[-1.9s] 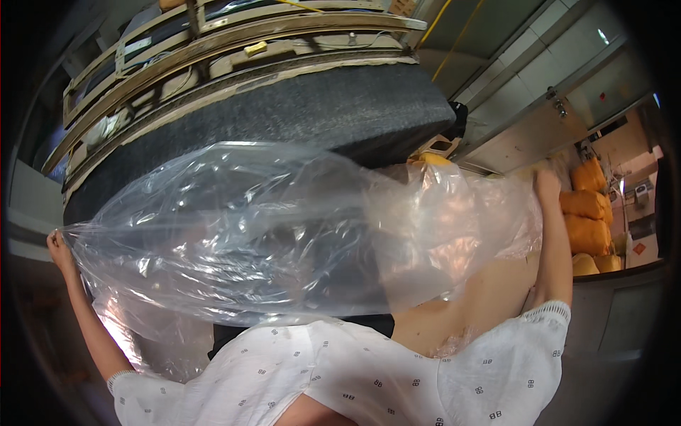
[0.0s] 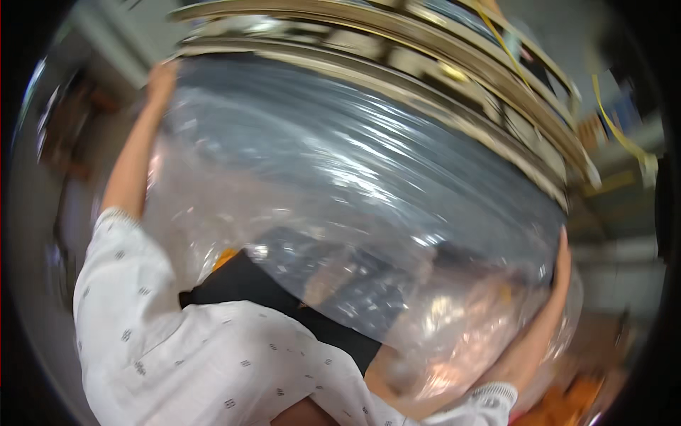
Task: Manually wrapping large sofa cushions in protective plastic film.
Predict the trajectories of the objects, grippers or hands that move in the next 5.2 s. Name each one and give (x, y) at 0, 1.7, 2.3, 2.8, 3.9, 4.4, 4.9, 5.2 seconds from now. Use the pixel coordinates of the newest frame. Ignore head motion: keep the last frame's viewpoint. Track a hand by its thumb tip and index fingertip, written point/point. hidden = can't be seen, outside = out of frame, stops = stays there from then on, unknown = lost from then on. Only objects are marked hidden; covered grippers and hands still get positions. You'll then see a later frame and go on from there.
large clear plastic film sheet: (351, 213) (288, 242) (378, 289) (339, 232) (338, 247) (338, 243) (312, 180) (301, 160)
left hand: (171, 64)/(168, 66) (157, 53)/(156, 51) (182, 48)/(181, 47) (136, 75)/(134, 73) (133, 72)/(132, 69) (99, 94)/(103, 89) (150, 61)/(152, 63) (170, 49)/(172, 51)
right hand: (563, 227)/(551, 226) (477, 403)/(459, 399) (582, 394)/(588, 391) (513, 264)/(525, 258) (507, 280)/(511, 276) (509, 252)/(515, 250) (572, 187)/(575, 185) (551, 174)/(552, 175)

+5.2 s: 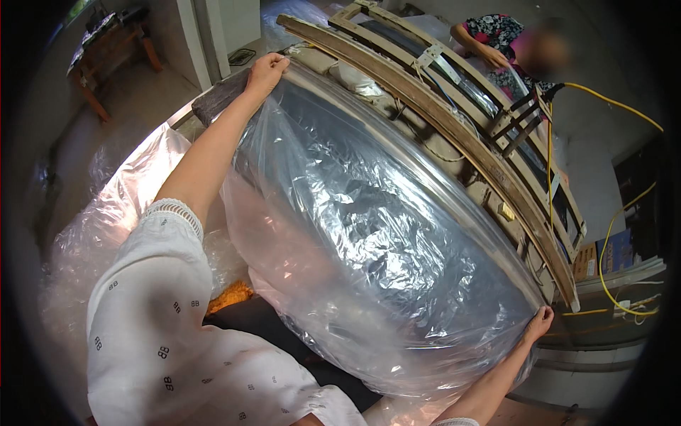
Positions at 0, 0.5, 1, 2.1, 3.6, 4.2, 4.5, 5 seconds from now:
large clear plastic film sheet: (367, 240) (369, 235) (362, 233) (329, 255) (401, 358) (381, 376) (432, 361) (404, 318)
left hand: (286, 61)/(285, 63) (294, 59)/(285, 58) (279, 54)/(273, 60) (241, 98)/(242, 94) (443, 329)/(454, 316) (219, 60)/(217, 63) (222, 70)/(215, 75) (226, 73)/(221, 70)
right hand: (544, 306)/(545, 307) (548, 304)/(549, 310) (557, 308)/(550, 310) (533, 349)/(539, 348) (449, 374)/(459, 371) outside (587, 391)/(590, 385) (530, 326)/(538, 318)

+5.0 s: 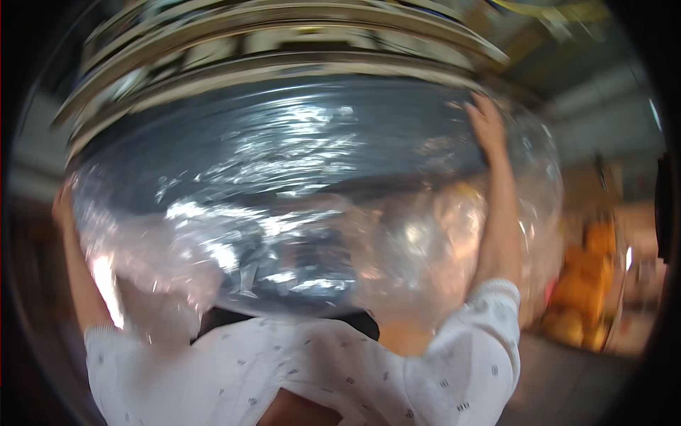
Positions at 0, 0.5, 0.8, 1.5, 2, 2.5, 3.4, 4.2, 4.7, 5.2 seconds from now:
large clear plastic film sheet: (314, 202) (245, 207) (224, 226) (187, 236) (201, 252) (282, 237) (310, 206) (291, 194) (283, 186) (283, 184)
left hand: (63, 190)/(62, 191) (70, 169)/(70, 173) (72, 155)/(70, 161) (76, 158)/(74, 163) (73, 152)/(72, 155) (95, 148)/(94, 147) (64, 179)/(65, 179) (47, 225)/(47, 218) (65, 146)/(65, 145) (60, 148)/(59, 151)
right hand: (464, 105)/(469, 93) (309, 176)/(307, 180) (210, 290)/(209, 247) (202, 314)/(208, 314) (449, 279)/(443, 257) (620, 213)/(627, 203) (466, 125)/(468, 127) (479, 88)/(477, 87) (464, 81)/(463, 80) (460, 74)/(470, 80)

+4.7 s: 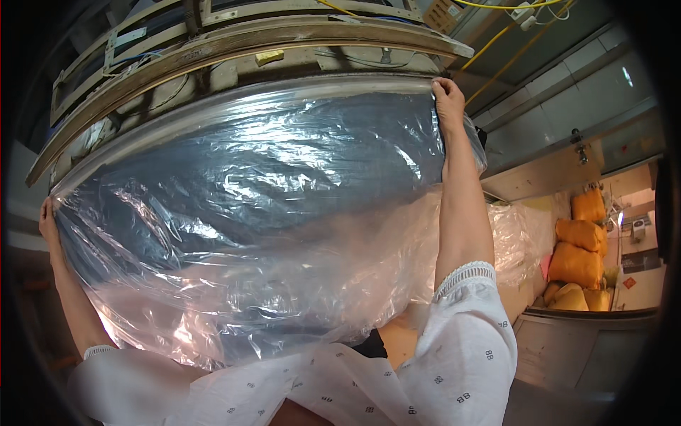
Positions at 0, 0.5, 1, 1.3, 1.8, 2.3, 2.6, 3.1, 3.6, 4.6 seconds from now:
large clear plastic film sheet: (266, 218) (266, 215) (266, 212) (281, 231) (340, 270) (382, 275) (347, 219) (259, 249) (229, 252) (276, 240)
left hand: (46, 200)/(47, 198) (42, 201)/(41, 203) (51, 206)/(52, 203) (24, 227)/(20, 222) (368, 169)/(361, 167) (73, 196)/(72, 193) (61, 244)/(61, 243) (77, 210)/(76, 209) (77, 195)/(76, 195) (64, 205)/(62, 203)
right hand: (435, 82)/(435, 81) (430, 75)/(442, 80) (439, 79)/(442, 83) (419, 121)/(419, 129) (450, 226)/(461, 211) (528, 229)/(530, 224) (483, 109)/(489, 91) (459, 109)/(462, 102) (140, 208)/(142, 176) (509, 159)/(493, 134)

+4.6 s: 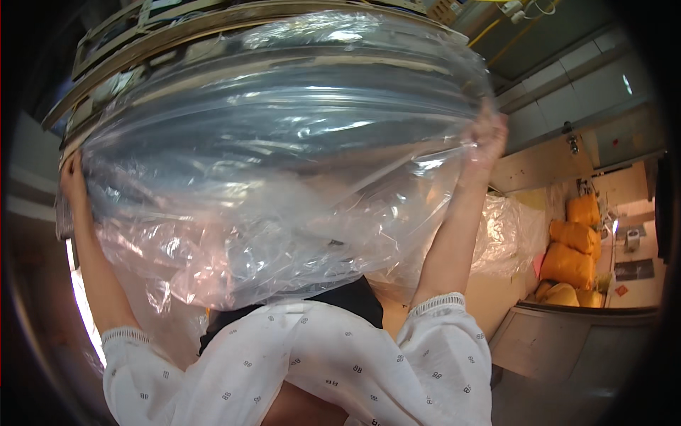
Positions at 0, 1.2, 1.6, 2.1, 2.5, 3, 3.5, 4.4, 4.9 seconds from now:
large clear plastic film sheet: (287, 176) (293, 183) (273, 177) (262, 174) (259, 177) (267, 164) (281, 199) (380, 210) (356, 229)
left hand: (74, 156)/(72, 157) (43, 240)/(40, 233) (36, 235)/(34, 225) (69, 138)/(69, 137) (56, 154)/(51, 158) (70, 143)/(71, 142) unknown
right hand: (493, 120)/(479, 101) (405, 91)/(410, 87) (430, 49)/(426, 47) (407, 56)/(409, 57) (402, 54)/(415, 56) (427, 51)/(428, 57) (359, 112)/(358, 101) (401, 160)/(402, 139) (406, 200)/(414, 186)

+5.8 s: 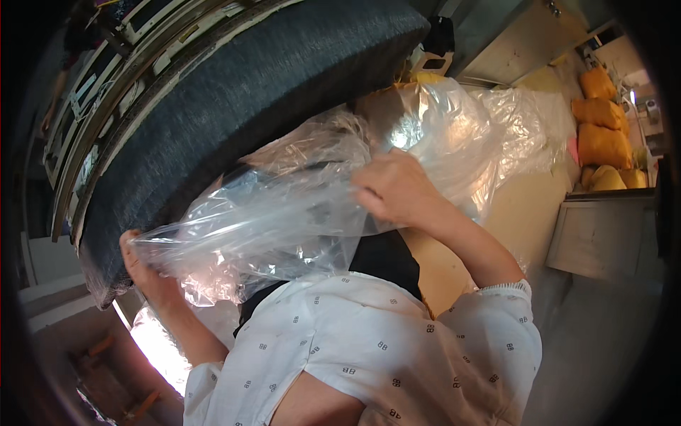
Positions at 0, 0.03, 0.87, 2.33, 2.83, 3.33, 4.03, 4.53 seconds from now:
large clear plastic film sheet: (303, 208) (303, 206) (303, 219) (244, 178) (192, 203) (234, 188) (203, 190) (247, 190)
left hand: (136, 242)/(134, 233) (129, 248)/(125, 238) (73, 290)/(72, 279) (92, 235)/(97, 235) (81, 237)/(82, 236) (75, 234)/(77, 234) (74, 238)/(74, 236) (83, 224)/(85, 221)
right hand: (354, 214)/(366, 203) (360, 197)/(370, 187) (509, 170)/(507, 168) (393, 3)/outside (281, 1)/outside (239, 266)/(222, 242) (337, 183)/(327, 159) (615, 86)/(616, 76)

